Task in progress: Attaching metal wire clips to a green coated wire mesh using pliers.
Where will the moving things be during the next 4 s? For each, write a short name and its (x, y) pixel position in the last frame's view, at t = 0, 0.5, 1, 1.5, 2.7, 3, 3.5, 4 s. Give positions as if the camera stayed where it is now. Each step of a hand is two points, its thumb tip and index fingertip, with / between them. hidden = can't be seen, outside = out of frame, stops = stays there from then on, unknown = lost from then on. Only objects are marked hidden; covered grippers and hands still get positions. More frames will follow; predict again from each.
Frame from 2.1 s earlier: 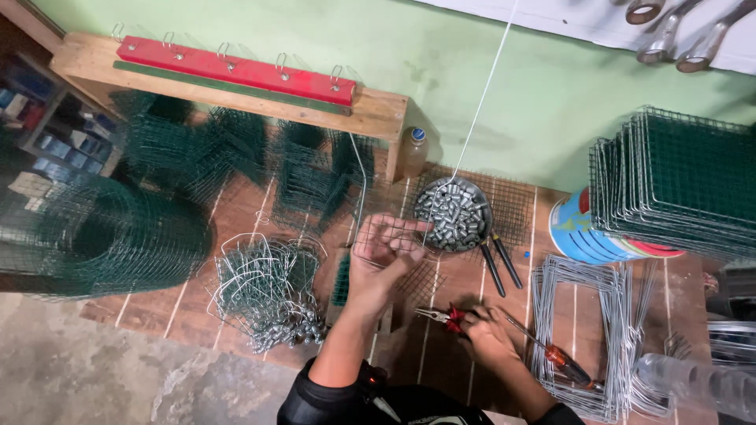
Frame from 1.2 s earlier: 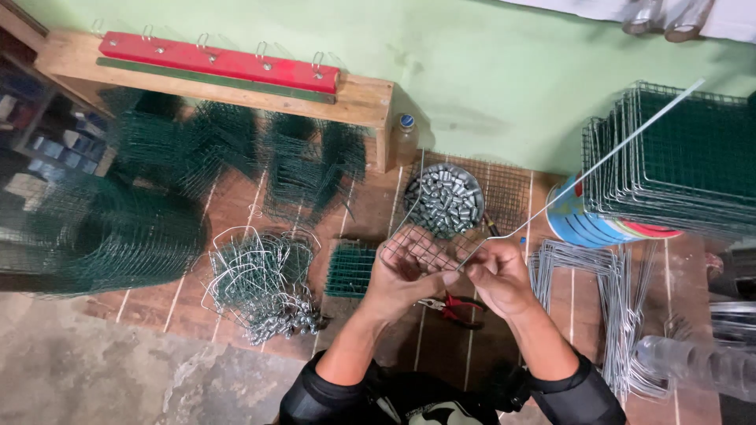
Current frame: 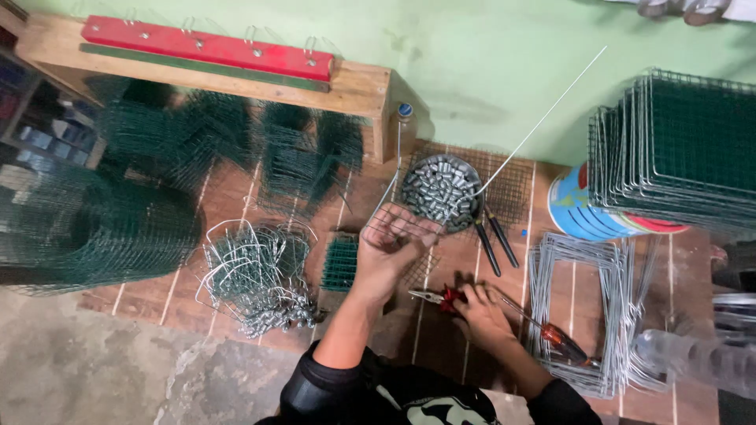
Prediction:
red-handled needle-nose pliers: (448, 300) (458, 312) (462, 255) (458, 263) (575, 280) (622, 278) (616, 267) (588, 278)
green mesh piece with bent wire frame: (406, 236) (395, 228) (381, 229) (377, 231) (497, 259) (476, 245) (483, 238) (477, 252)
left hand: (426, 241)/(416, 222) (417, 227)/(407, 211) (409, 230)/(391, 210) (411, 232)/(393, 214) (494, 252)/(495, 240) (511, 247)/(490, 230) (514, 268)/(510, 220) (502, 293)/(506, 255)
right hand: (456, 323)/(455, 302) (471, 325)/(473, 312) (466, 271)/(469, 264) (461, 275)/(469, 268) (545, 291)/(543, 281) (566, 282)/(574, 271) (555, 268)/(573, 256) (544, 275)/(560, 258)

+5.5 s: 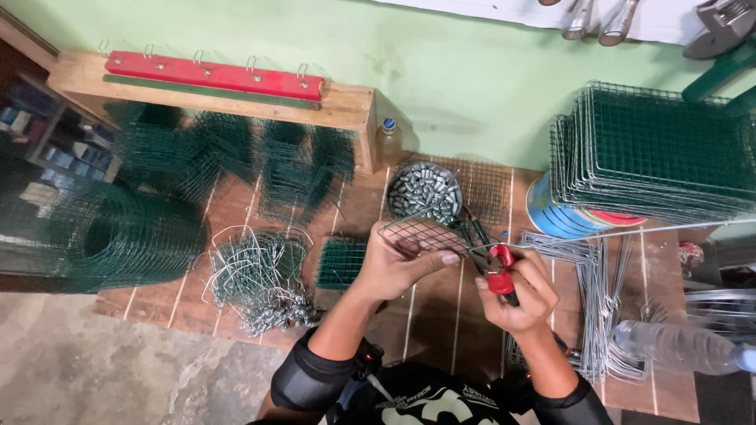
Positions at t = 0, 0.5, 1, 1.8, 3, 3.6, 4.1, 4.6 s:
green mesh piece with bent wire frame: (425, 236) (421, 232) (429, 241) (439, 307) (436, 272) (434, 223) (446, 238) (451, 242)
left hand: (452, 258)/(456, 245) (447, 241)/(446, 230) (436, 232)/(445, 222) (436, 293)/(451, 269) (447, 250)/(446, 242) (443, 248)/(434, 202) (452, 266)/(452, 217) (449, 264)/(456, 217)
right hand: (479, 273)/(493, 268) (480, 282)/(486, 276) (480, 277)/(479, 264) (478, 276)/(489, 262) (476, 282)/(483, 274) (480, 274)/(494, 266) (487, 270)/(503, 262) (496, 270)/(518, 274)

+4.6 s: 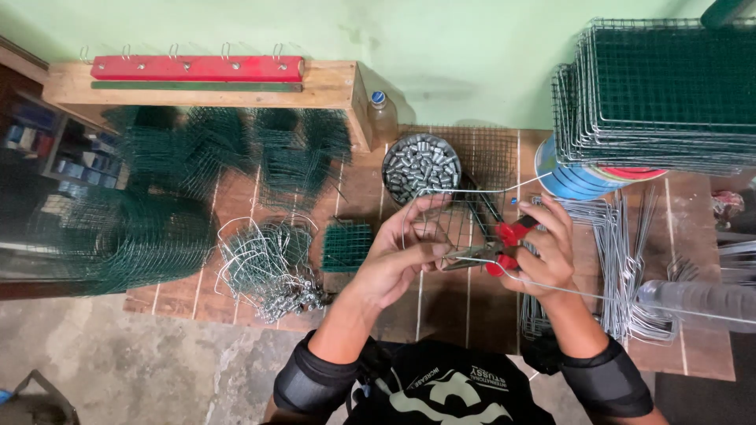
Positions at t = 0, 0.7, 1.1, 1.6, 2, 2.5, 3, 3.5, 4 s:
red-handled needle-nose pliers: (502, 250) (497, 243) (494, 243) (496, 251) (494, 250) (493, 253) (485, 256) (501, 251) (508, 255)
green mesh piece with bent wire frame: (442, 227) (427, 207) (427, 203) (423, 213) (420, 218) (424, 225) (429, 236) (431, 210) (435, 212)
left hand: (441, 251)/(446, 199) (429, 225)/(427, 179) (429, 222)/(424, 179) (444, 239)/(416, 188) (445, 243)/(417, 200) (445, 245)/(412, 207) (442, 241)/(411, 232) (445, 241)/(428, 197) (447, 246)/(433, 198)
right hand: (496, 251)/(519, 253) (486, 254)/(511, 254) (486, 256)/(506, 256) (476, 260)/(493, 252) (471, 259)/(489, 250) (471, 261)/(492, 254) (471, 269)/(485, 259) (486, 268)/(502, 248) (495, 260)/(515, 255)

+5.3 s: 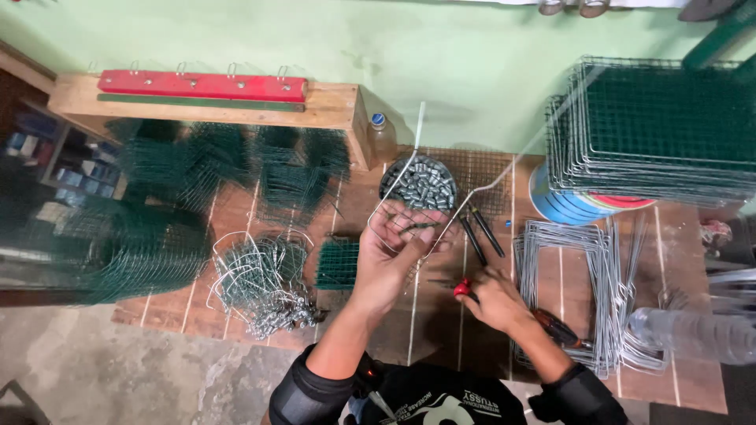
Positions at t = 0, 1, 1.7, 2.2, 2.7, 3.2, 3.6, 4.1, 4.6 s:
green mesh piece with bent wire frame: (413, 231) (414, 237) (454, 242) (482, 240) (455, 233) (457, 227) (454, 227) (439, 217) (411, 213)
left hand: (429, 233)/(414, 218) (436, 243)/(416, 234) (430, 251)/(437, 234) (452, 275)/(463, 244) (456, 255)/(452, 232) (469, 258)/(461, 232) (473, 252)/(464, 227) (455, 234)/(451, 215) (414, 216)/(411, 192)
right hand: (460, 299)/(466, 291) (455, 263)/(443, 258) (512, 220)/(505, 216) (535, 203)/(526, 202) (549, 230)/(508, 212) (480, 258)/(476, 244) (484, 241)/(481, 229) (495, 227)/(481, 209) (477, 312)/(463, 296)

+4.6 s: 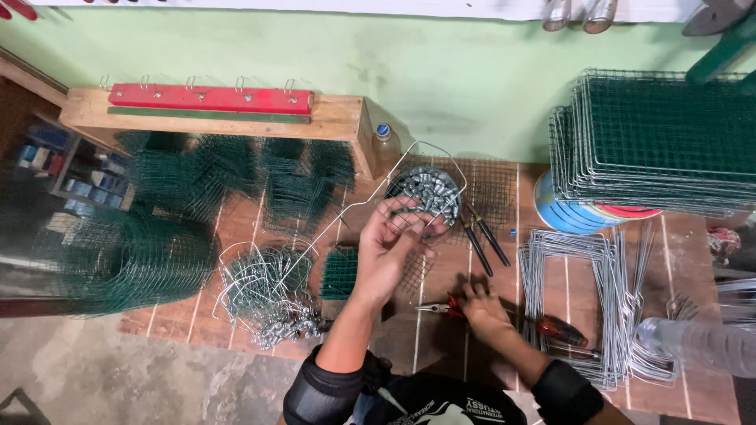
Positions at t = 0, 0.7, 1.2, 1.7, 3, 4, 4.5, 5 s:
red-handled needle-nose pliers: (454, 307) (464, 295) (471, 243) (468, 244) (468, 260) (404, 291) (415, 295) (456, 277)
green mesh piece with bent wire frame: (413, 222) (397, 214) (393, 207) (389, 213) (394, 222) (339, 253) (355, 271) (362, 249)
left hand: (416, 224)/(414, 201) (410, 219)/(400, 196) (411, 212)/(404, 194) (410, 219)/(406, 204) (413, 230)/(404, 212) (360, 249)/(354, 236) (364, 258)/(360, 250) (385, 250)/(376, 239)
right hand: (478, 321)/(463, 304) (460, 310)/(467, 303) (470, 259)/(480, 255) (464, 260)/(482, 262) (464, 273)/(468, 248) (404, 305)/(415, 298) (413, 308)/(429, 305) (458, 294)/(471, 284)

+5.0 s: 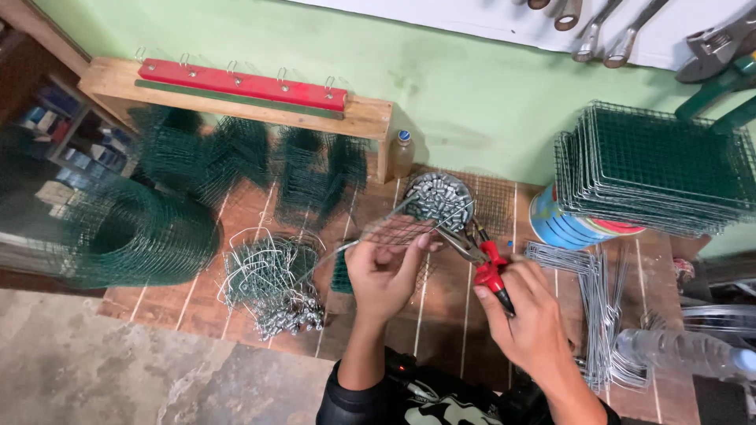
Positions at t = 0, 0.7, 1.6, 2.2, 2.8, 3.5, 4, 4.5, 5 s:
red-handled needle-nose pliers: (488, 267) (489, 247) (485, 247) (473, 250) (469, 251) (465, 262) (466, 257) (466, 261) (461, 264)
green mesh piece with bent wire frame: (400, 234) (404, 216) (414, 226) (414, 229) (409, 233) (404, 237) (404, 229) (405, 230) (399, 230)
left hand: (422, 237)/(416, 225) (424, 241)/(401, 194) (425, 249)/(410, 206) (422, 253)/(410, 217) (419, 260)/(407, 223) (416, 253)/(402, 227) (415, 254)/(402, 221) (416, 255)/(404, 220) (416, 241)/(409, 223)
right hand: (481, 287)/(493, 279) (482, 262)/(495, 257) (475, 262)/(489, 254) (465, 262)/(473, 251) (458, 262)/(472, 256) (454, 273)/(466, 264) (454, 269)/(468, 265) (455, 272)/(468, 263) (453, 273)/(464, 271)

